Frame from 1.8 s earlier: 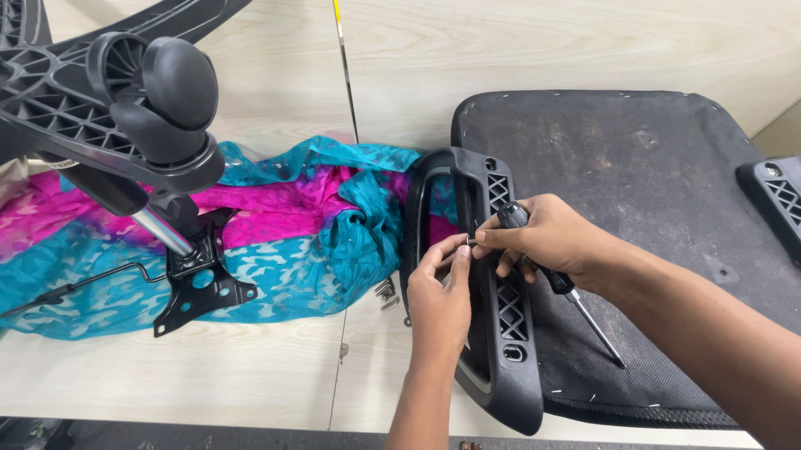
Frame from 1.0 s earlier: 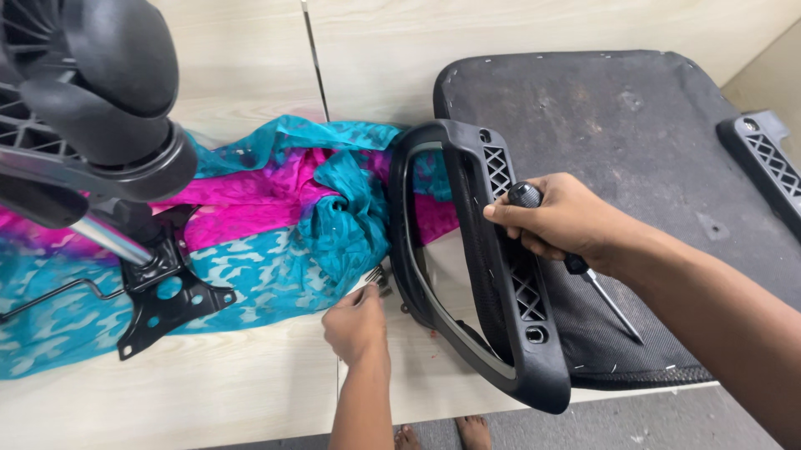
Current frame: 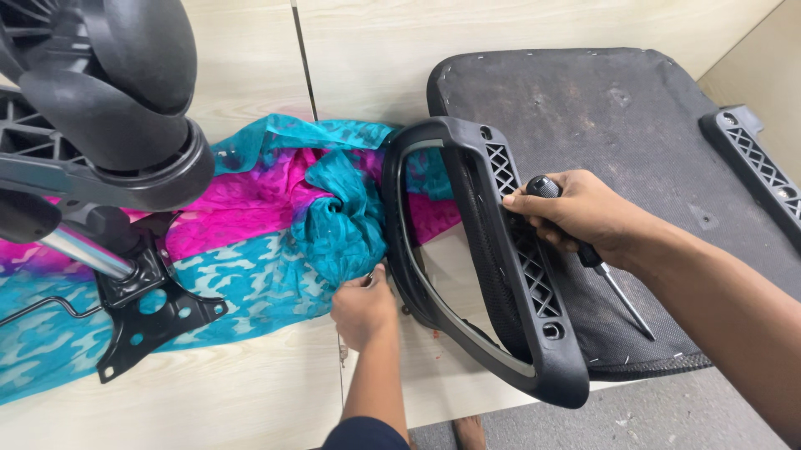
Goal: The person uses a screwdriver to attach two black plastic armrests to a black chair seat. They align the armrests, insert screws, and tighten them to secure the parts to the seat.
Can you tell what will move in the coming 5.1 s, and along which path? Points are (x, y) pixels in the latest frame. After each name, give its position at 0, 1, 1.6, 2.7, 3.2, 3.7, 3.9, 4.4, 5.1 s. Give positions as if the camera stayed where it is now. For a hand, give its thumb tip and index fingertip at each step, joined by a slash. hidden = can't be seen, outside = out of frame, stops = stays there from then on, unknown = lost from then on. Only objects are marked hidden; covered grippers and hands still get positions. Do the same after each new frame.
black-handled screwdriver: (589, 256) (564, 200) (610, 144) (597, 140) (584, 142) (592, 141) (583, 149) (579, 148) (592, 135)
black plastic armrest: (507, 250) (494, 249) (491, 248) (490, 243) (490, 241) (491, 241) (493, 242) (495, 243) (492, 236)
left hand: (380, 268)/(375, 281) (490, 170)/(491, 201) (511, 184)/(485, 216) (509, 168)/(479, 207) (507, 170)/(480, 207) (510, 170)/(480, 207) (510, 172)/(479, 207) (511, 175)/(481, 209) (511, 162)/(481, 195)
right hand: (507, 201)/(533, 222) (562, 140)/(552, 127) (638, 95)/(671, 38) (598, 103)/(627, 23) (600, 88)/(589, 29) (639, 70)/(599, 40) (613, 70)/(590, 47) (621, 84)/(596, 33) (647, 51)/outside

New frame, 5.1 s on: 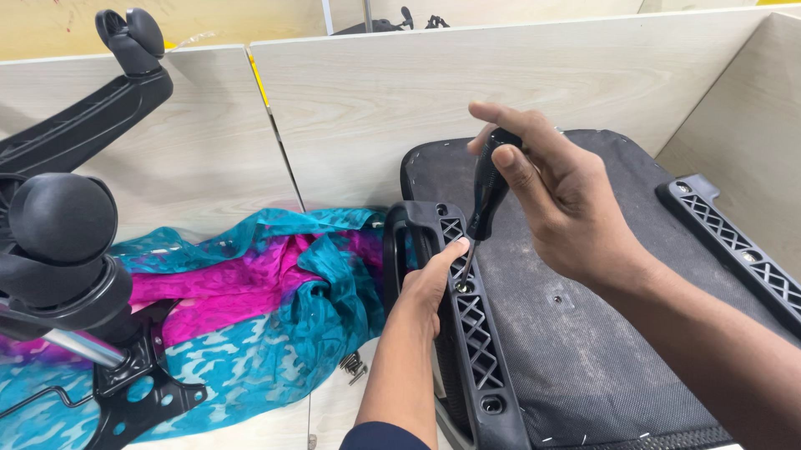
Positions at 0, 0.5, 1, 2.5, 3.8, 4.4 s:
black-handled screwdriver: (481, 226) (486, 226) (493, 231) (505, 235) (509, 229) (497, 235)
left hand: (464, 239)/(453, 268) (466, 240)/(453, 266) (463, 238)/(450, 263) (459, 223)/(443, 260) (431, 202)/(426, 241) (445, 196)/(419, 249)
right hand: (501, 161)/(479, 118) (509, 169)/(489, 130) (509, 173)/(498, 135) (532, 175)/(513, 132) (552, 165)/(520, 129) (501, 185)/(491, 146)

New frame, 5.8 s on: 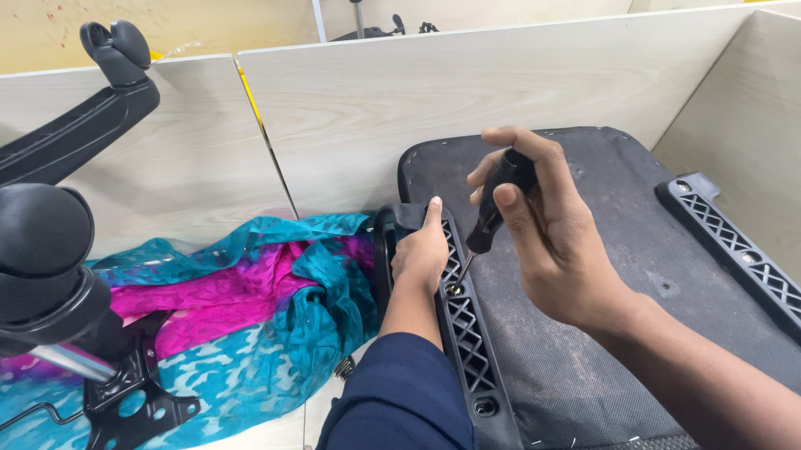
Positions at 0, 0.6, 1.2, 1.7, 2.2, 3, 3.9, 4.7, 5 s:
right hand: (493, 194)/(486, 136) (483, 187)/(480, 141) (493, 186)/(479, 148) (480, 186)/(489, 141) (498, 177)/(493, 139) (501, 175)/(508, 132) (505, 175)/(484, 151) (479, 189)/(483, 128) (494, 191)/(489, 151)

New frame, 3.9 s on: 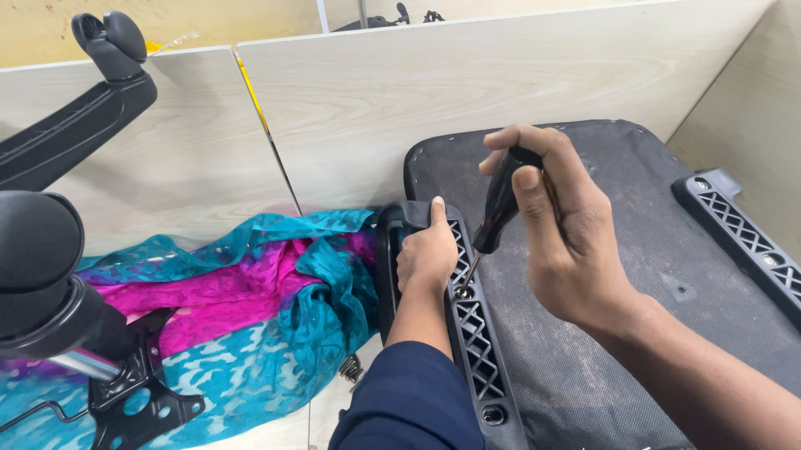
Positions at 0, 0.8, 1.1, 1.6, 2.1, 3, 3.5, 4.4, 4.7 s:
left hand: (436, 198)/(423, 249) (437, 199)/(427, 249) (437, 199)/(424, 249) (438, 199)/(423, 251) (440, 200)/(425, 251) (438, 202)/(425, 250) (450, 189)/(427, 247) (439, 196)/(428, 247) (442, 196)/(428, 248)
right hand: (517, 175)/(494, 149) (489, 190)/(493, 125) (504, 192)/(499, 149) (496, 190)/(486, 142) (503, 188)/(484, 153) (516, 195)/(507, 143) (520, 195)/(523, 114) (502, 187)/(493, 132) (495, 196)/(495, 148)

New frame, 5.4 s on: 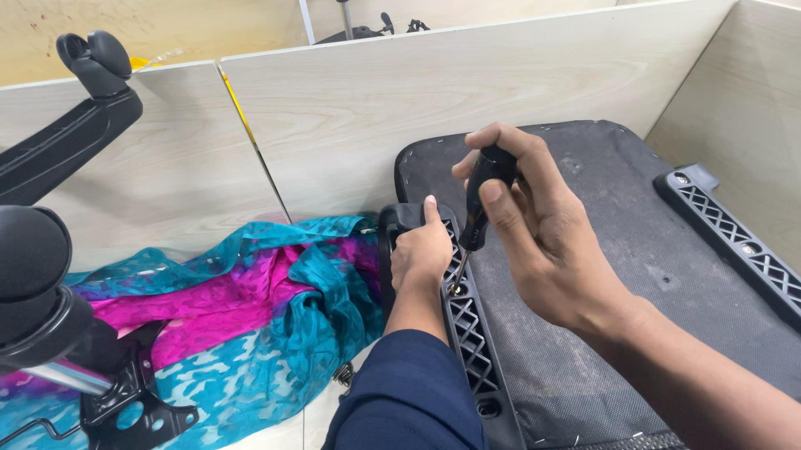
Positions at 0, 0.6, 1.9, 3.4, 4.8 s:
right hand: (481, 190)/(472, 141) (478, 182)/(472, 134) (494, 176)/(468, 137) (483, 177)/(469, 133) (487, 173)/(477, 133)

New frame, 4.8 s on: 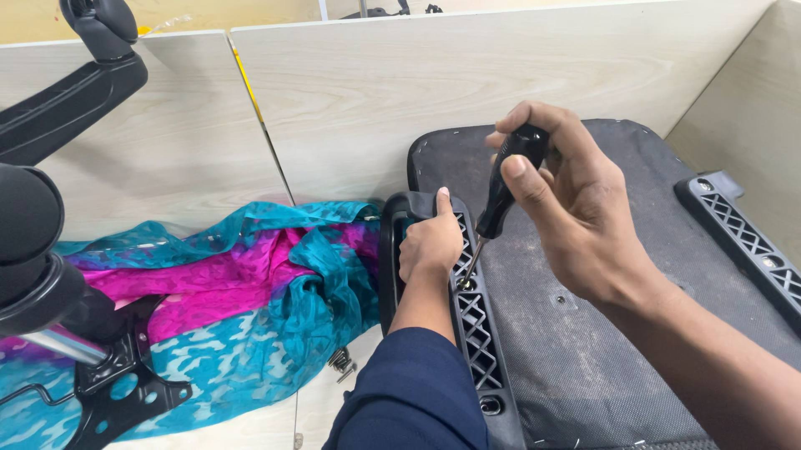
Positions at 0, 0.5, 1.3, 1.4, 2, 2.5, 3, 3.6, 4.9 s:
black-handled screwdriver: (491, 222) (494, 229) (492, 228) (494, 228) (499, 226) (511, 217) (498, 247) (477, 275) (475, 277)
right hand: (511, 163)/(502, 121) (505, 178)/(501, 134) (519, 171)/(502, 135) (504, 173)/(497, 137) (530, 185)/(519, 120) (535, 179)/(552, 102) (471, 261)/(480, 262) (456, 284)/(479, 289) (465, 289)/(488, 299)

